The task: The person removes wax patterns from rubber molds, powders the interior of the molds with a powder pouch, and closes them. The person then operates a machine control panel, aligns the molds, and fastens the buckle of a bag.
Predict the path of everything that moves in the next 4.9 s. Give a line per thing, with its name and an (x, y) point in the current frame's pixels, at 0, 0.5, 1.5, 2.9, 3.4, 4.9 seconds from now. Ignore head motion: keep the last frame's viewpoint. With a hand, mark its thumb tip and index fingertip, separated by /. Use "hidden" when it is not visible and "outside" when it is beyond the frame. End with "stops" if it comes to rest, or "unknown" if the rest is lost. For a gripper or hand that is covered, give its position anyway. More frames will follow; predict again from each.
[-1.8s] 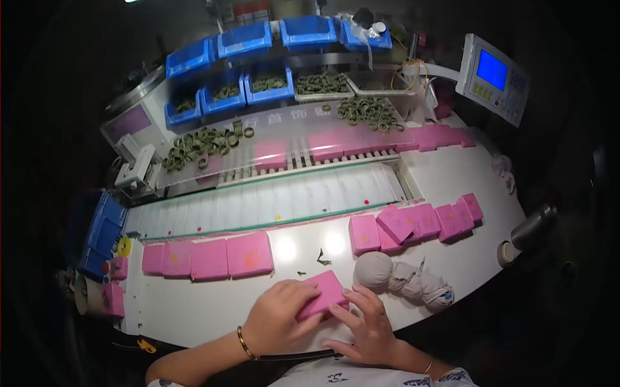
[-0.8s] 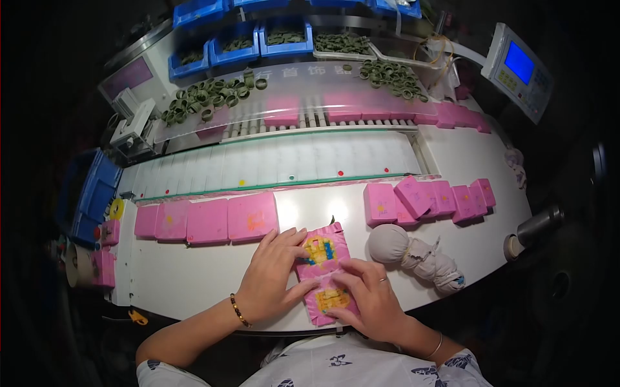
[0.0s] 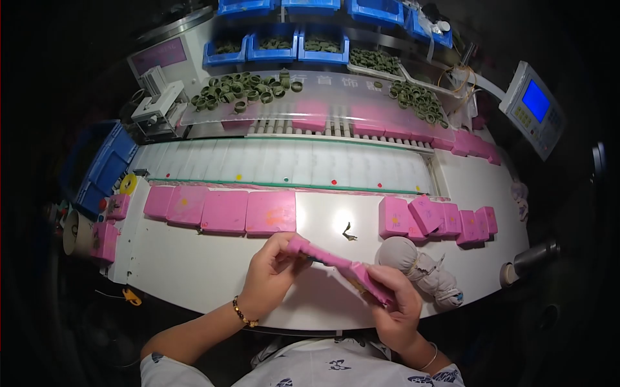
pink rubber mold with blue inserts: (344, 268) (333, 281) (331, 280) (333, 277) (332, 278) (331, 272)
gray cloth powder pouch: (418, 269) (418, 269) (418, 269) (411, 263) (396, 230) (369, 298)
left hand: (306, 261)/(303, 249) (312, 279)/(305, 259) (320, 280)/(325, 260) (330, 312)/(334, 274) (328, 310)/(334, 274) (330, 327)/(335, 273)
right hand: (369, 300)/(370, 273) (351, 305)/(357, 277) (327, 296)/(335, 254) (410, 274)/(423, 233) (404, 250)/(382, 223) (370, 312)/(352, 297)

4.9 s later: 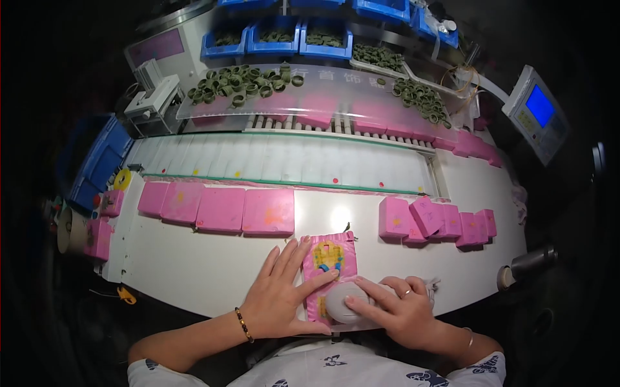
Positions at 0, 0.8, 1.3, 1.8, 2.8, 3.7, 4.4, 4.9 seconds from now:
pink rubber mold with blue inserts: (330, 274) (329, 294) (343, 299) (349, 302) (331, 289) (329, 287) (341, 298) (330, 288)
gray cloth powder pouch: (368, 302) (420, 266) stops
left hand: (328, 330)/(334, 275) (324, 295)/(319, 255) (332, 295)/(333, 277) (332, 299)/(333, 278) (315, 282)/(319, 257) (315, 274)/(315, 252) (323, 290)/(322, 266) (312, 278)/(320, 255)
right hand: (369, 315)/(351, 300) (340, 284)/(344, 257) (348, 299)/(348, 275) (366, 287)/(361, 265) (353, 322)/(355, 319) (349, 320)/(354, 312) (349, 295)/(359, 266) (348, 321)/(352, 310)

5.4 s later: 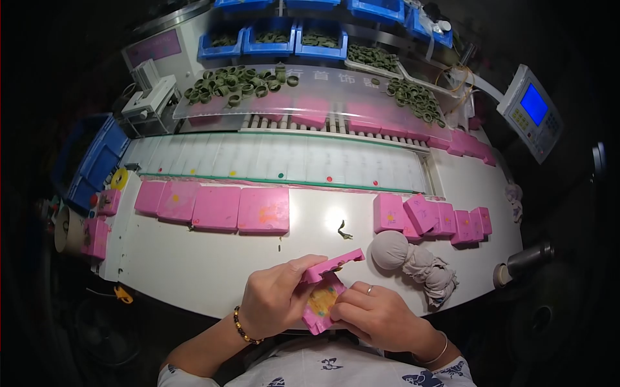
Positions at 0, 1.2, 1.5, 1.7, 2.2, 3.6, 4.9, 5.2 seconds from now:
pink rubber mold with blue inserts: (325, 289) (339, 299) (342, 304) (343, 302) (336, 291) (333, 245) (166, 142) (166, 142)
pink rubber mold with gray inserts: (263, 209) (263, 209) (263, 209) (263, 209) (263, 209) (263, 209) (319, 263) (324, 287)
left hand: (313, 280)/(317, 259) (319, 289)/(317, 262) (324, 295)/(324, 267) (325, 296)/(328, 267) (300, 264)/(326, 261) (330, 268)/(306, 225) (311, 281)/(317, 253) (326, 294)/(333, 272)
right hand: (337, 325)/(339, 317) (350, 291)/(349, 265) (349, 291)/(350, 270) (351, 292)/(349, 273) (374, 278)/(342, 258) (359, 249)/(368, 240) (335, 281)/(337, 273) (342, 293)/(336, 279)

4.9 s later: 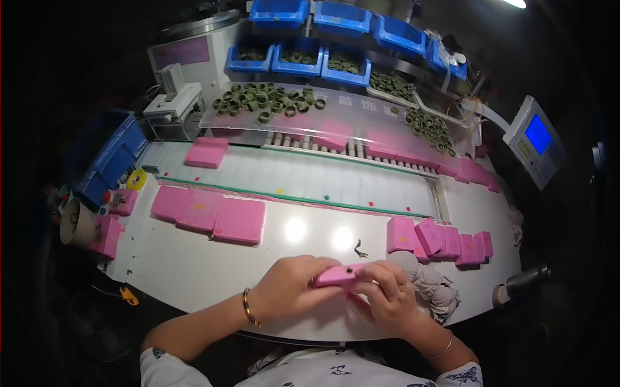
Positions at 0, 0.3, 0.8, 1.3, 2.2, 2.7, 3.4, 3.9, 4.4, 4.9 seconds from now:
pink rubber mold with gray inserts: (339, 278) (345, 299) (352, 298) (348, 286) (337, 283) (327, 298) (332, 303) (345, 300) (343, 295) (340, 299)
green wax ring pattern: hidden hidden hidden hidden (356, 272) (335, 283) (337, 289) (343, 286) (340, 282) (337, 294)
left hand: (332, 294)/(339, 269) (346, 306)/(353, 286) (346, 295)/(352, 282) (344, 282)/(347, 279) (313, 302)/(302, 279) (332, 338)/(323, 323) (312, 280)/(318, 281) (321, 263)/(321, 279) (320, 261)/(323, 274) (327, 271)/(327, 278)
right hand: (354, 294)/(358, 287) (360, 306)/(357, 292) (364, 310)/(362, 298) (357, 294)/(354, 290) (370, 277)/(378, 266) (336, 289)/(343, 269) (337, 309)/(345, 297) (346, 302)/(351, 297) (339, 300)/(356, 281) (334, 306)/(339, 292)

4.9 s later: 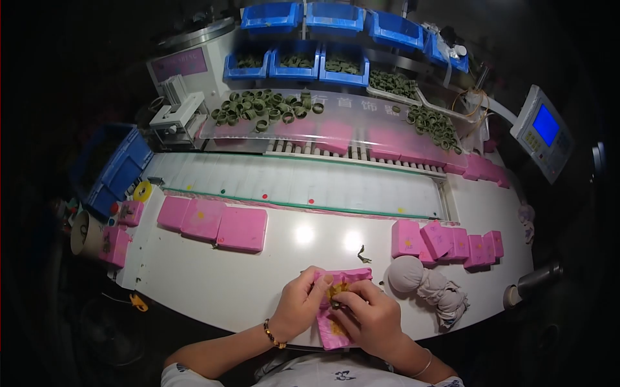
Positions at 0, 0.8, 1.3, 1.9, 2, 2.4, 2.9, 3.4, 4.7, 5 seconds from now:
pink rubber mold with gray inserts: (340, 307) (340, 311) (345, 293) (339, 302) stops
green wax ring pattern: (337, 301) (341, 301) (359, 289) (379, 274) (364, 285) (351, 286) (355, 296) (347, 283) (417, 116) (393, 72)
left hand: (327, 278)/(328, 285) (324, 299)/(319, 292) (327, 299)/(324, 291) (308, 309)/(329, 291) (331, 301)/(336, 278) (347, 294)/(344, 285) (348, 303)/(347, 292) (351, 292)/(350, 283) (325, 253)/(323, 252) (329, 262)/(327, 259)
right hand: (335, 313)/(339, 299) (336, 320)/(336, 307) (331, 340)/(336, 332) (393, 258)/(362, 258) (378, 268)/(348, 266) (367, 292)/(363, 278) (365, 303)/(371, 303) (379, 283)/(383, 278) (429, 115)/(425, 115) (412, 130)/(407, 127)

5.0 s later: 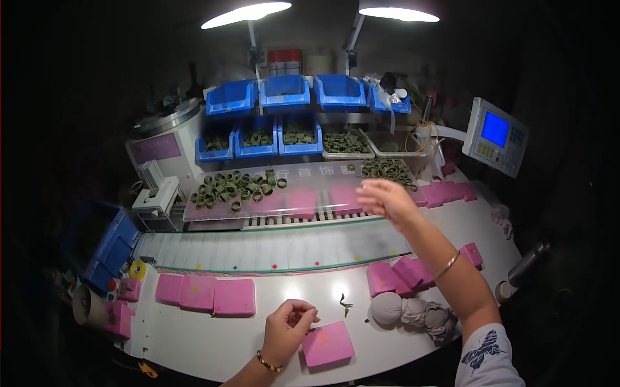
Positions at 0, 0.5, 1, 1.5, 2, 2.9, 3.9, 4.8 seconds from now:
pink rubber mold with gray inserts: (326, 343) (336, 343) (330, 331) (325, 322) (325, 323) (322, 322) stops
gray cloth powder pouch: (411, 313) (411, 313) (411, 313) (411, 313) (411, 313) (411, 313) (340, 292) (354, 302)
green wax ring pattern: (338, 141) (293, 92) (293, 92) (293, 92) (293, 92) hidden hidden hidden
left hand: (313, 313)/(311, 310) (339, 370)/(343, 342) (330, 332)/(327, 319) (316, 321)/(311, 303) (318, 336)/(310, 306) (323, 364)/(317, 318) (320, 365)/(318, 322) (318, 364)/(306, 309)
right hand: (364, 186)/(361, 183) (378, 348)/(372, 335) (349, 363)/(341, 343) (350, 361)/(341, 349) (350, 362)/(340, 349) (352, 362)/(337, 349) (352, 305)/(324, 287) (368, 317)/(341, 304)

